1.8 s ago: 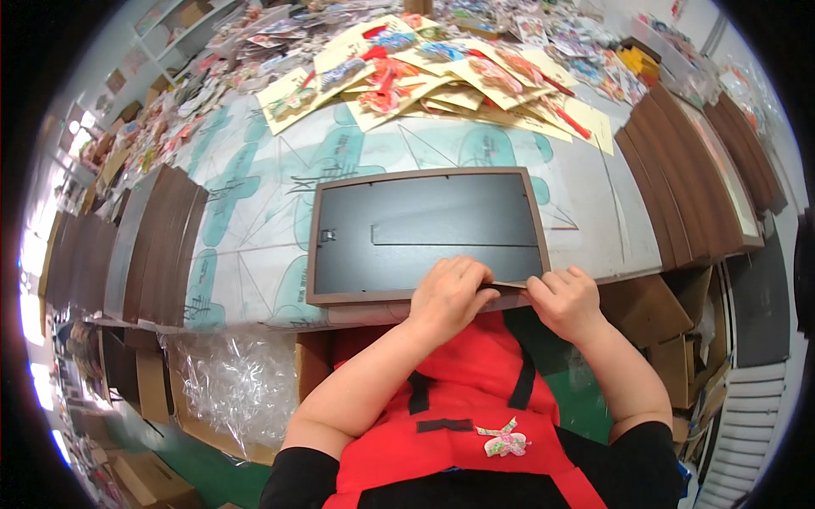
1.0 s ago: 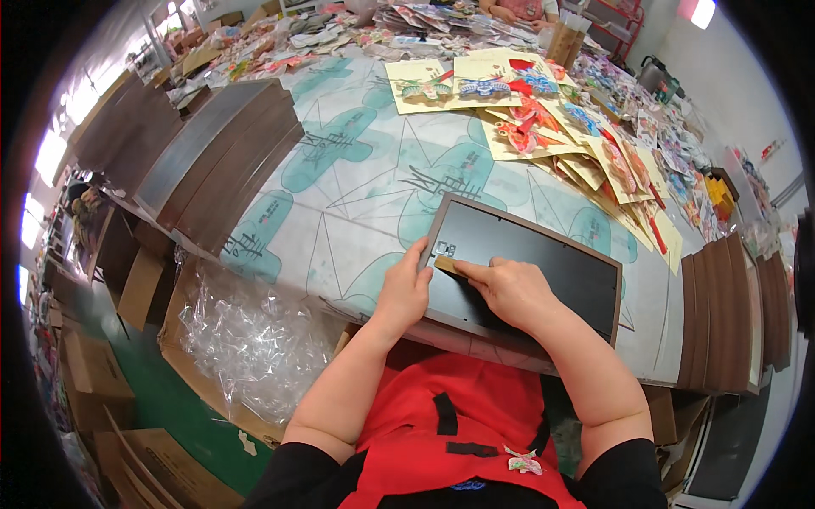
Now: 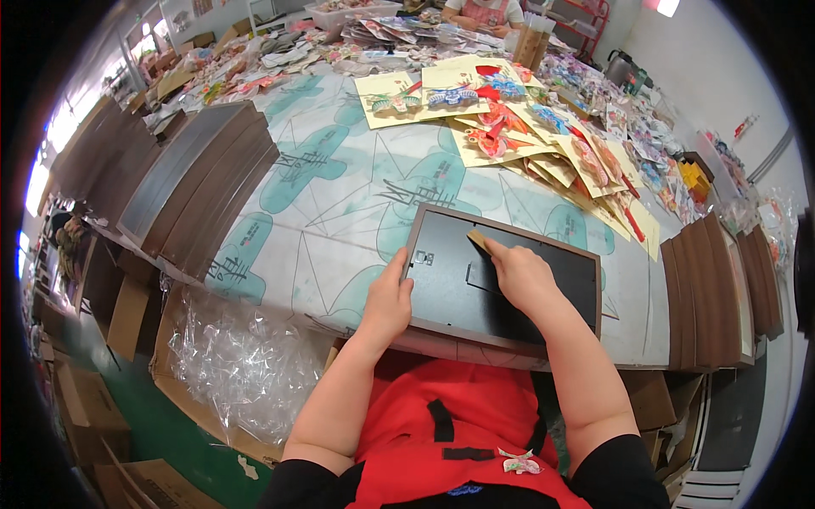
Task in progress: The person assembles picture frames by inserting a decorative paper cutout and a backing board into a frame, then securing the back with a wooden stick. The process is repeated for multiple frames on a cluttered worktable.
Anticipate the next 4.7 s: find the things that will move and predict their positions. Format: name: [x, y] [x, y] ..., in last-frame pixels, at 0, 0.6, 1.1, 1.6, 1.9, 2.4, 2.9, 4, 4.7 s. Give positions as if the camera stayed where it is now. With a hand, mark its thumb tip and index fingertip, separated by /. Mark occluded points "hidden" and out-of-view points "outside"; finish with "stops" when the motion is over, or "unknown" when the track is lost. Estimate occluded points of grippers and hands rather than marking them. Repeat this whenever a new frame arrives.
brown wooden picture frame: [500, 277] [505, 278] [502, 282] [505, 279] [505, 280] [491, 282] [477, 283] [471, 288] [472, 277]
black backing board with stand: [500, 277] [505, 278] [502, 282] [505, 279] [505, 280] [491, 282] [477, 283] [471, 288] [472, 277]
flat wooden stick: [486, 246] [499, 246] [546, 261] [497, 249] [488, 239] [567, 265] [553, 267] [504, 211] [548, 246]
left hand: [408, 282]/[403, 252] [406, 279]/[411, 250] [401, 282]/[410, 253] [403, 281]/[410, 252] [403, 281]/[409, 254] [390, 228]/[383, 205] [409, 230]/[392, 224] [445, 186]/[439, 181] [411, 209]/[398, 213]
right hand: [498, 260]/[489, 244] [508, 255]/[500, 238] [552, 277]/[548, 260] [509, 266]/[501, 247] [494, 250]/[488, 237] [566, 275]/[575, 275] [545, 282]/[552, 278] [507, 227]/[518, 231] [534, 253]/[537, 263]

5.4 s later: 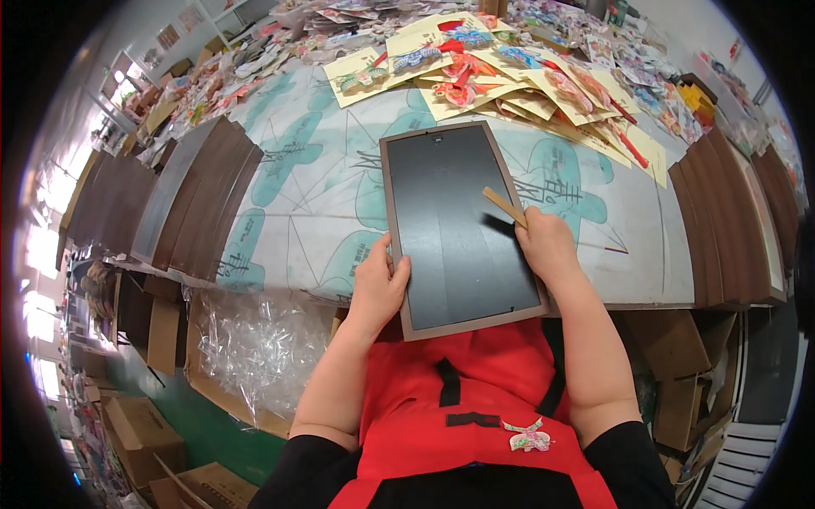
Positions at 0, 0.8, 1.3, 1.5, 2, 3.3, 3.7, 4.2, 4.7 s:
brown wooden picture frame: [458, 227] [460, 217] [461, 217] [461, 216] [461, 214] [466, 216] [459, 213] [457, 210] [456, 207]
black backing board with stand: [458, 227] [460, 217] [461, 217] [461, 216] [464, 214] [470, 188] [314, 128] [315, 194] [298, 186]
flat wooden stick: [508, 209] [524, 301] [518, 298] [520, 309] [600, 242] [610, 253] stops
left hand: [406, 260]/[391, 235] [490, 327]/[491, 275] [494, 321]/[493, 296] [494, 322]/[490, 305] [401, 250]/[387, 226] [442, 236]/[434, 200] [253, 176]/[270, 152] [334, 136]/[333, 127] [494, 117]/[488, 114]
right hand: [517, 224]/[530, 226] [543, 301]/[553, 304] [533, 300]/[544, 304] [543, 313]/[552, 309] [609, 255]/[610, 246] [525, 219]/[522, 207] [523, 222]/[520, 210] [518, 226]/[519, 211] [515, 229]/[517, 213]

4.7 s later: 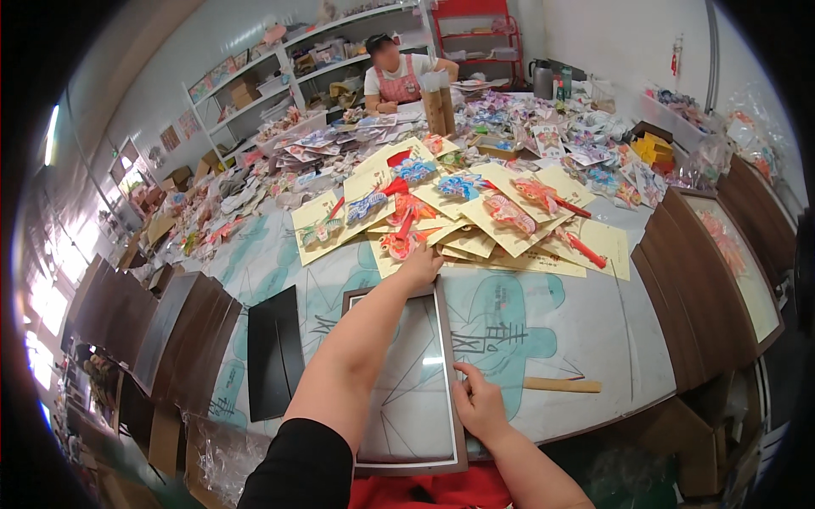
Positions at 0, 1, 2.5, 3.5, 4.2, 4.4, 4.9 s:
cream card with red goldfish cutout and tassel: [404, 246] [320, 422] [402, 443] [404, 444] [398, 446] [399, 446] [406, 447]
left hand: [439, 260]/[434, 256] [205, 403]/[237, 423] [387, 478]/[402, 471] [403, 482]/[406, 485] [403, 481]/[406, 473] [402, 482]/[404, 472] [408, 486]/[408, 470]
right hand: [454, 385]/[456, 369] [432, 413]/[401, 404] [416, 486]/[406, 482] [415, 475]/[413, 462] [411, 477]/[407, 465] [414, 477]/[411, 465] [419, 477]/[420, 465]

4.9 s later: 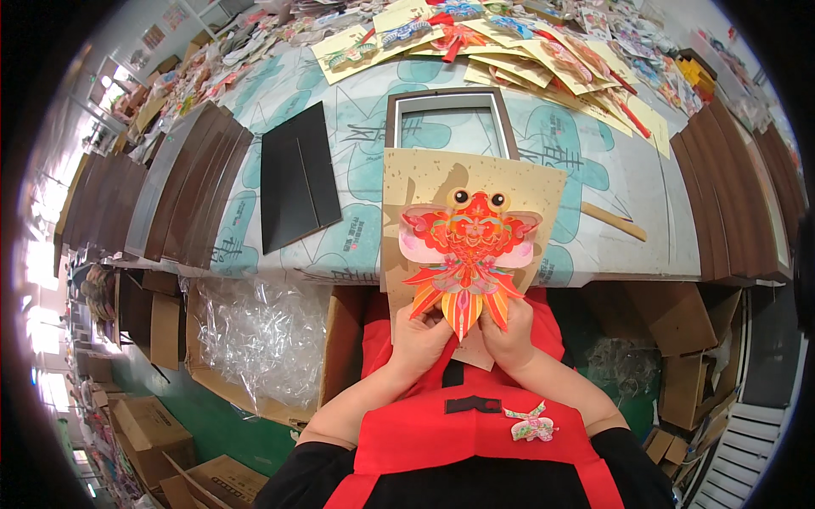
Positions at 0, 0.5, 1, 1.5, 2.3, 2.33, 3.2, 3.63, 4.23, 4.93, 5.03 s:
cream card with red goldfish cutout and tassel: [466, 257] [465, 256] [457, 257] [451, 265] [472, 256] [476, 251] [385, 183] [387, 159] [520, 162] [716, 306] [698, 284]
left hand: [463, 312]/[461, 293] [453, 304]/[452, 289] [450, 306]/[462, 315] [447, 305]/[453, 306] [309, 324]/[304, 318] [284, 317]/[275, 306] [305, 222]/[326, 197] [299, 200]/[319, 170] [400, 194]/[420, 172] [637, 283]/[641, 265] [618, 193]/[621, 185]
right hand: [475, 300]/[476, 285] [472, 306]/[469, 295] [472, 298]/[468, 310] [465, 308]/[458, 313] [474, 301]/[473, 306] [475, 302]/[475, 309] [475, 334]/[474, 323] [441, 343]/[437, 327] [576, 239]/[570, 208] [702, 261]/[694, 250] [700, 265]/[694, 259]

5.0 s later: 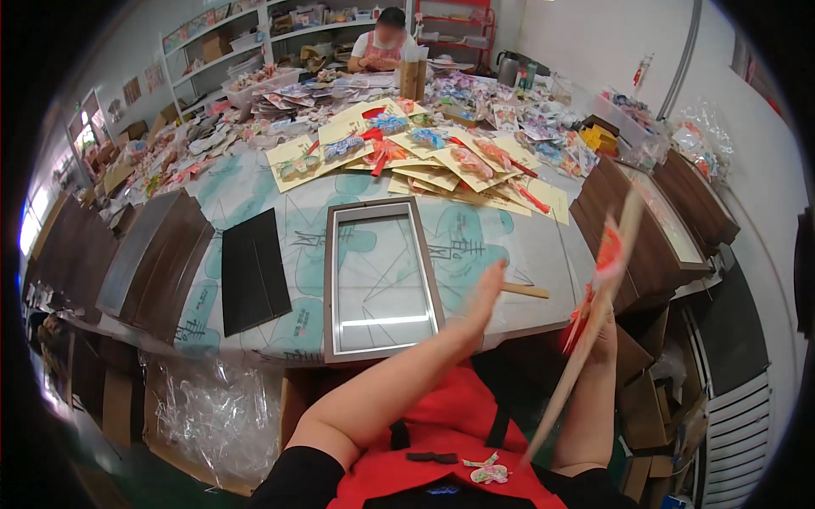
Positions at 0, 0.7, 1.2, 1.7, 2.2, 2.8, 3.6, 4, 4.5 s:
cream card with red goldfish cutout and tassel: [596, 312] [508, 282] [421, 281] [409, 276] [402, 277] [396, 279] [375, 276] stops
left hand: [500, 263]/[509, 257] [284, 318]/[284, 301] [259, 369]/[252, 354] [268, 377]/[261, 363] [272, 376]/[266, 364] [258, 336]/[242, 319] [254, 300]/[240, 282] [231, 317]/[213, 288] [228, 325]/[212, 294]
right hand: [594, 296]/[587, 294] [556, 277]/[551, 269] [433, 263]/[428, 263] [435, 254]/[431, 253] [435, 246]/[433, 248] [431, 252]/[433, 244] [407, 357]/[402, 325] [412, 346]/[413, 341] [423, 348]/[418, 338]

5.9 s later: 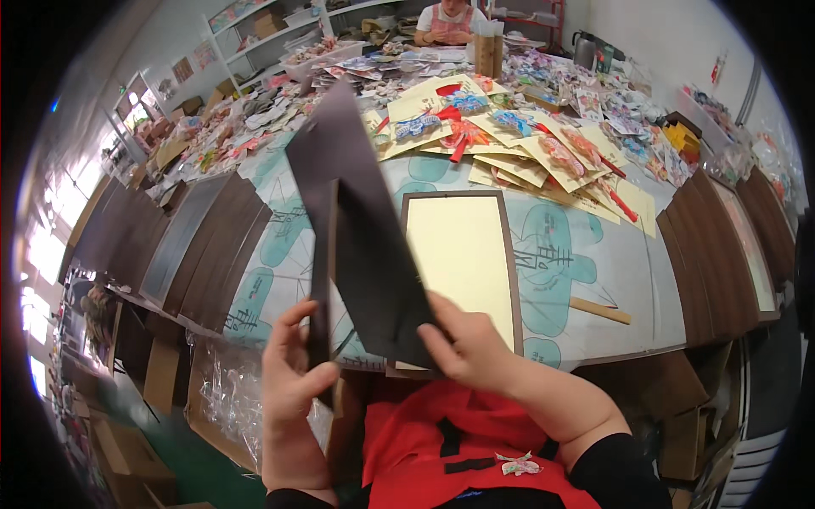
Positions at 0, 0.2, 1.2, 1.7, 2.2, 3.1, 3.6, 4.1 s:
black backing board with stand: [359, 242] [460, 262] [458, 286] stops
flat wooden stick: [600, 310] [600, 310] [600, 310] [588, 310] [475, 208] [430, 214] [404, 237] [401, 287]
left hand: [329, 367]/[308, 302] [352, 324]/[337, 287] [431, 361]/[412, 323] [489, 361]/[484, 323] [496, 373]/[487, 323] [499, 372]/[488, 326] [500, 372]/[489, 324] [497, 380]/[492, 342]
right hand: [425, 331]/[424, 286] [510, 309]/[516, 270] [511, 322]/[515, 305] [591, 313]/[595, 306] [485, 216]/[478, 206] [449, 223]/[435, 210] [427, 241]/[413, 233] [431, 286]/[416, 276]

